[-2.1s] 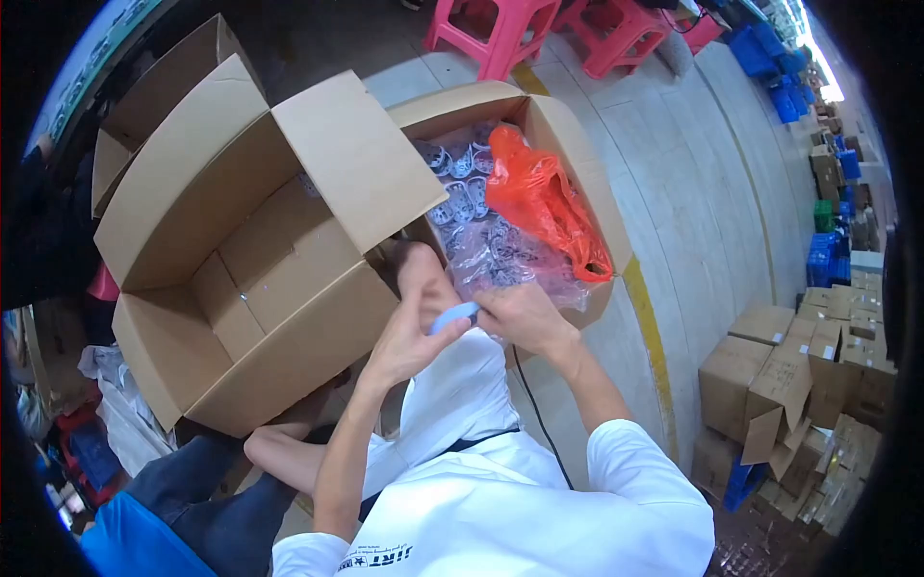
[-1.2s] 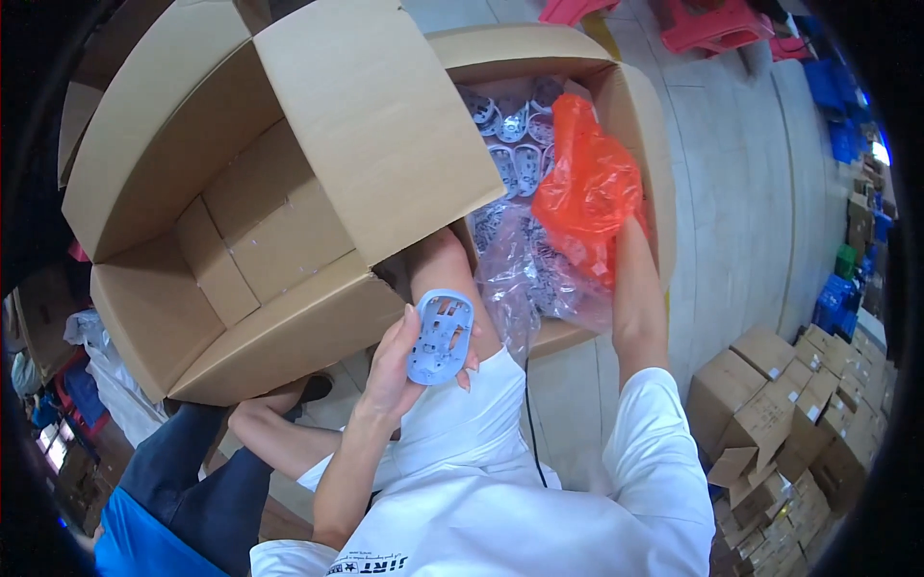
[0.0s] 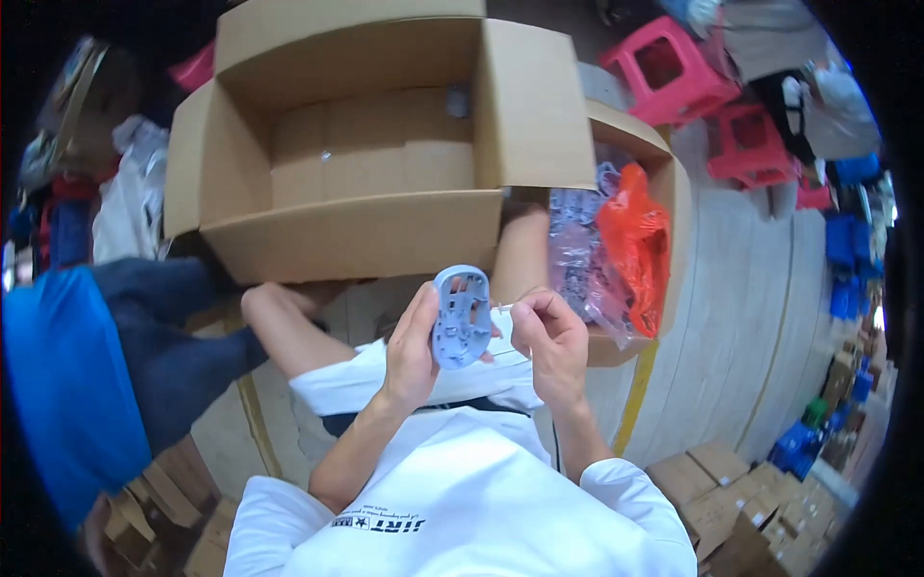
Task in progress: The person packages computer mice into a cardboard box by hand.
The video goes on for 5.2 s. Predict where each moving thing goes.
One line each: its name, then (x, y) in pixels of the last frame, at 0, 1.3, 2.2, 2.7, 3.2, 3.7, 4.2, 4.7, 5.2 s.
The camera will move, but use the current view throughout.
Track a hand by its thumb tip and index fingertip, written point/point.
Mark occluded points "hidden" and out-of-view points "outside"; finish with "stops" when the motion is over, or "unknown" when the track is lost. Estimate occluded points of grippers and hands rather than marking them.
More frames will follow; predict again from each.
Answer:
light blue mouse shell: (461, 317) (439, 349) (447, 354) (446, 358) (445, 336) (448, 328) stops
clear plastic bag of small parts: (585, 267) (585, 267) (585, 267) (585, 267) (585, 267) (568, 277) stops
left hand: (426, 289)/(471, 280) (416, 361)/(438, 318) (436, 363)/(428, 325) (436, 371)/(428, 330) (434, 344)/(430, 309) (439, 332)/(440, 299) stops
right hand: (519, 309)/(515, 311) (445, 362)/(452, 360) (452, 359)/(454, 334) (455, 367)/(456, 335) (475, 330)/(474, 309) (591, 288)/(591, 284) (599, 286)/(602, 280) (595, 279)/(598, 270) (592, 277)/(595, 274)

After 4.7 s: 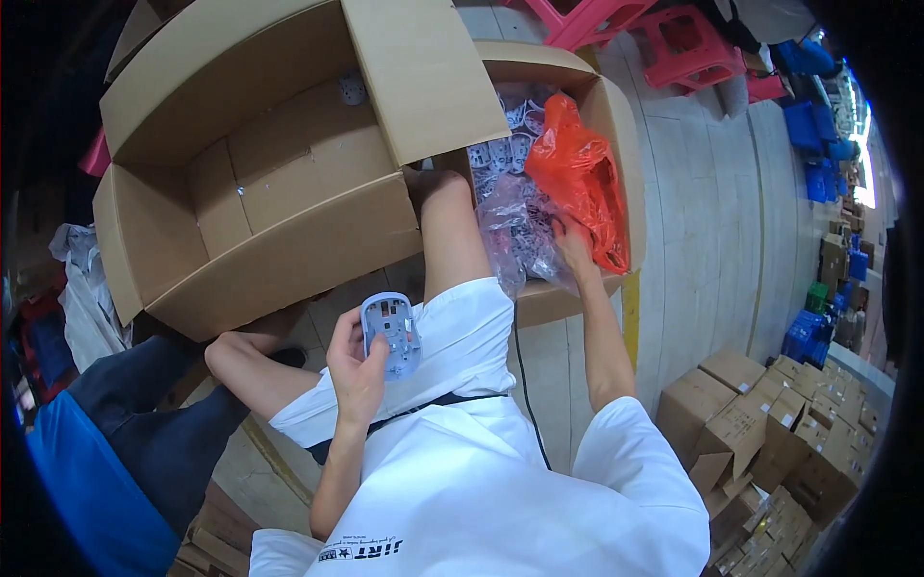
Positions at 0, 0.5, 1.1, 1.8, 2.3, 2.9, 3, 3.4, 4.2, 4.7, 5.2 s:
light blue mouse shell: (391, 333) (389, 330) (399, 329) (412, 315) (384, 349) (393, 363) (390, 356) (366, 334) (453, 289) (508, 277) (508, 272)
tiny pale mouse component: hidden hidden hidden (450, 300) (394, 347) hidden hidden hidden hidden hidden hidden
left hand: (383, 342)/(374, 310) (383, 338)/(375, 305) (389, 336)/(382, 304) (401, 324)/(393, 291) (385, 372)/(363, 324) (401, 385)/(379, 330) (398, 375)/(379, 325) (371, 348)/(351, 306) (442, 301)/(452, 261) (483, 274)/(504, 256) (484, 279)/(502, 264)
right hand: (552, 227)/(553, 216) (548, 225)/(551, 220) (561, 231)/(560, 225) (472, 309)/(456, 288) (412, 360)/(399, 350) (409, 354)/(389, 354) (407, 348)/(386, 346) (518, 176)/(513, 176) (506, 171)/(501, 164) (526, 218)/(527, 211) (522, 231)/(520, 221)

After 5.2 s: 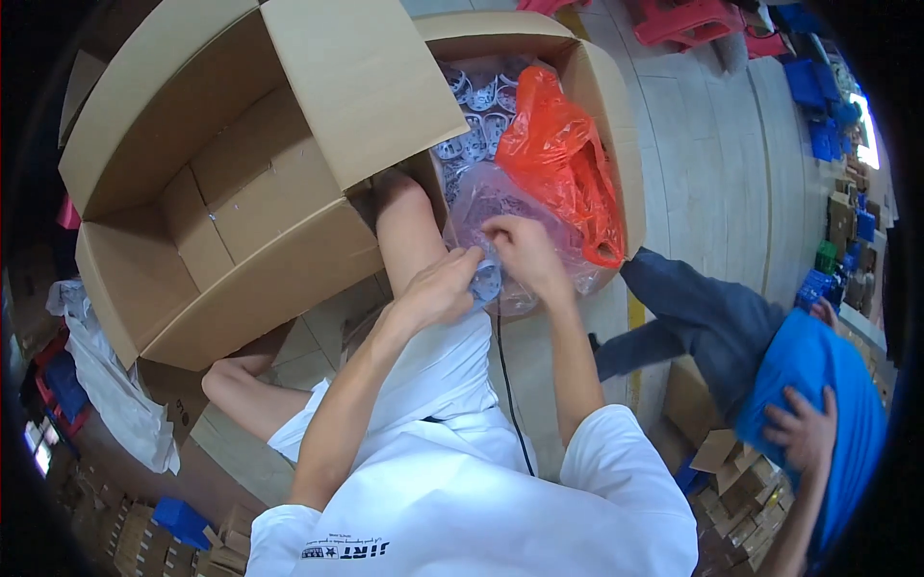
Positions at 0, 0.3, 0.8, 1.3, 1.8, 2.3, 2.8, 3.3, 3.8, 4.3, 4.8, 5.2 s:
light blue mouse shell: (484, 280) (461, 307) (433, 336) (423, 345) (415, 348) (403, 349) (402, 347) (370, 348) (290, 393) (277, 417) (279, 413) (278, 402)
clear plastic bag of small parts: (508, 224) (518, 231) (512, 224) (519, 225) (523, 217) (487, 177) (487, 169) (493, 211) stops
small gray plastic insert: hidden hidden hidden hidden hidden hidden hidden hidden (308, 389) (292, 439) (282, 420) (288, 399)
left hand: (458, 291)/(477, 271) (438, 313)/(456, 287) (414, 348)/(430, 316) (407, 355)/(421, 322) (398, 356)/(410, 323) (392, 359)/(402, 325) (392, 354)/(401, 322) (371, 363)/(361, 327) (299, 405)/(264, 371) (286, 426)/(250, 400) (287, 421)/(258, 395) (288, 414)/(259, 385)
right hand: (499, 230)/(496, 217) (516, 227)/(516, 223) (485, 229)/(481, 220) (475, 233)/(476, 190) (449, 159)/(475, 126) (470, 143)/(477, 126) (475, 145)/(476, 133) (492, 165)/(489, 153) (311, 386)/(290, 363) (308, 440)/(298, 438) (301, 423)/(271, 406) (301, 406)/(296, 396)

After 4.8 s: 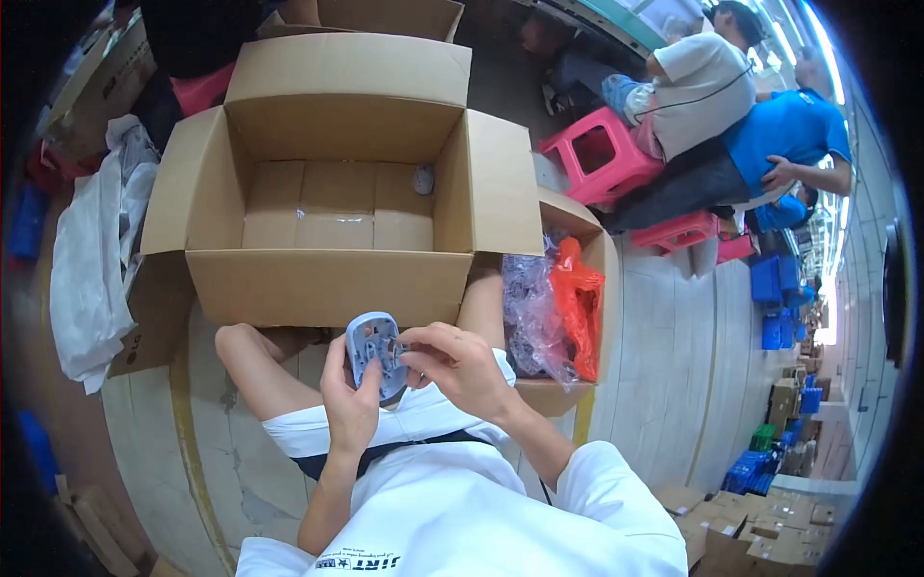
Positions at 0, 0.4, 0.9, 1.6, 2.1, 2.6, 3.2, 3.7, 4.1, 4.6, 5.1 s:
light blue mouse shell: (375, 355) (394, 340) (406, 343) (407, 344) (410, 343) (416, 334) (432, 328) (414, 317) (403, 205) (402, 183) (411, 173)
small gray plastic insert: (399, 351) (425, 332) (420, 343) hidden hidden hidden hidden hidden hidden hidden hidden
left hand: (378, 365)/(366, 331) (397, 353)/(385, 319) (418, 347)/(397, 319) (419, 346)/(401, 320) (418, 339)/(408, 319) (423, 332)/(417, 310) (431, 354)/(429, 312) (418, 332)/(424, 293) (402, 187)/(401, 199) (408, 202)/(392, 180) (409, 173)/(406, 175)
right hand: (415, 359)/(402, 332) (436, 340)/(436, 331) (430, 347)/(438, 348) (428, 345)/(432, 341) (434, 342)/(422, 345) (440, 344)/(425, 348) (442, 331)/(436, 336) (435, 318)/(426, 331) (463, 254)/(451, 258) (464, 281)/(461, 279) (581, 299)/(589, 287)

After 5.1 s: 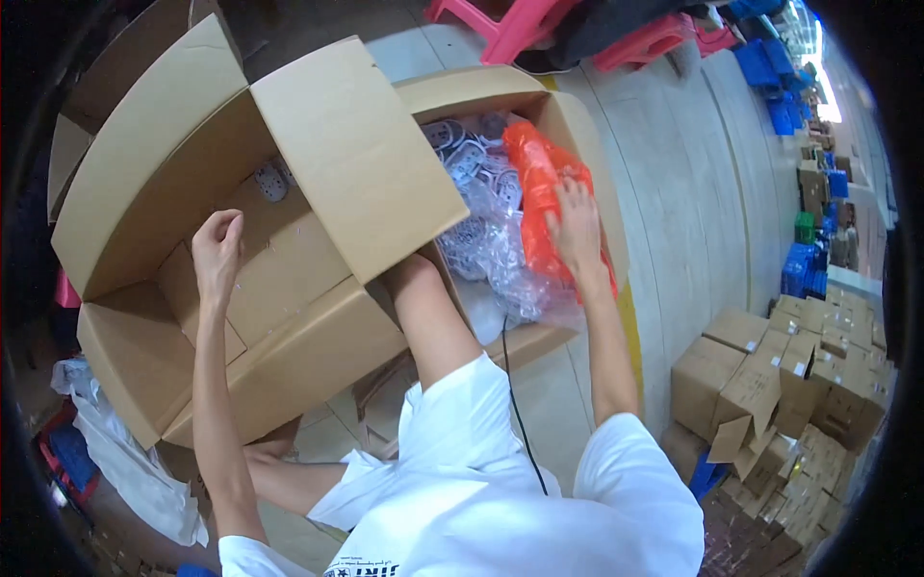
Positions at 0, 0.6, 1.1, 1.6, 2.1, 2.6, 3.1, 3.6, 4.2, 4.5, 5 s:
light blue mouse shell: hidden hidden (486, 139) (435, 397) (401, 423) (398, 399) (386, 390) (370, 438) (313, 514) (315, 518) (321, 516)
red plastic bag: (549, 195) (545, 206) (558, 207) (558, 207) (558, 207) (544, 186) (546, 185) (548, 216) stops
left hand: (238, 228)/(241, 227) (435, 367)/(444, 357) (415, 353)/(414, 335) (435, 381)/(453, 375) (385, 408)/(409, 398) (359, 382)/(410, 378) (346, 375)/(395, 364) (328, 433)/(376, 405) (317, 516)/(308, 483) (315, 523)/(306, 490) (331, 520)/(311, 494)
right hand: (545, 211)/(548, 192) (518, 250)/(519, 243) (498, 138)/(497, 134) (498, 280)/(489, 267) (459, 232)/(455, 224) (597, 222)/(596, 210) (536, 183)/(541, 165) (523, 268)/(515, 254) (357, 497)/(341, 499) (344, 512)/(333, 507) (353, 514)/(341, 503)

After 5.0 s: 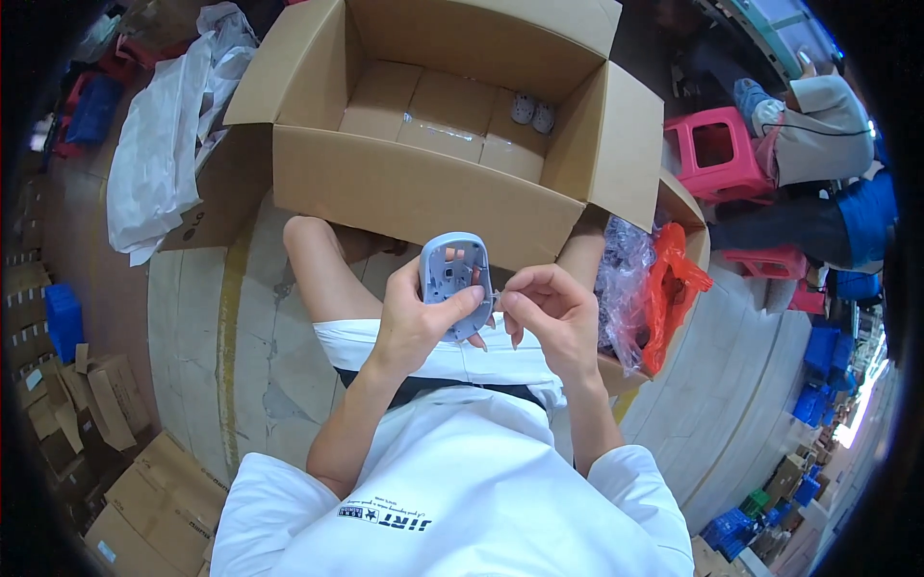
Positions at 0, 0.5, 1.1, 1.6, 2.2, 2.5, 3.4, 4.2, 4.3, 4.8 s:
light blue mouse shell: (456, 286) (461, 288) (482, 286) (484, 285) (506, 283) (512, 285) (510, 292) (488, 287) (500, 286) (556, 268)
tiny pale mouse component: (497, 296) (497, 304) (526, 279) (523, 279) hidden hidden hidden hidden hidden hidden
left hand: (480, 291)/(471, 262) (491, 302)/(481, 268) (448, 248)/(490, 247) (454, 250)/(493, 248) (480, 269)/(507, 253) (493, 281)/(507, 257) (497, 299)/(497, 260) (488, 295)/(489, 257) (493, 290)/(495, 251) (548, 268)/(555, 244)
right hand: (510, 302)/(510, 284) (512, 313)/(513, 297) (544, 282)/(534, 285) (539, 284)/(531, 284) (516, 294)/(519, 294) (512, 293)/(516, 294) (512, 294)/(511, 277) (505, 293)/(505, 280) (517, 290)/(516, 279) (565, 272)/(559, 263)

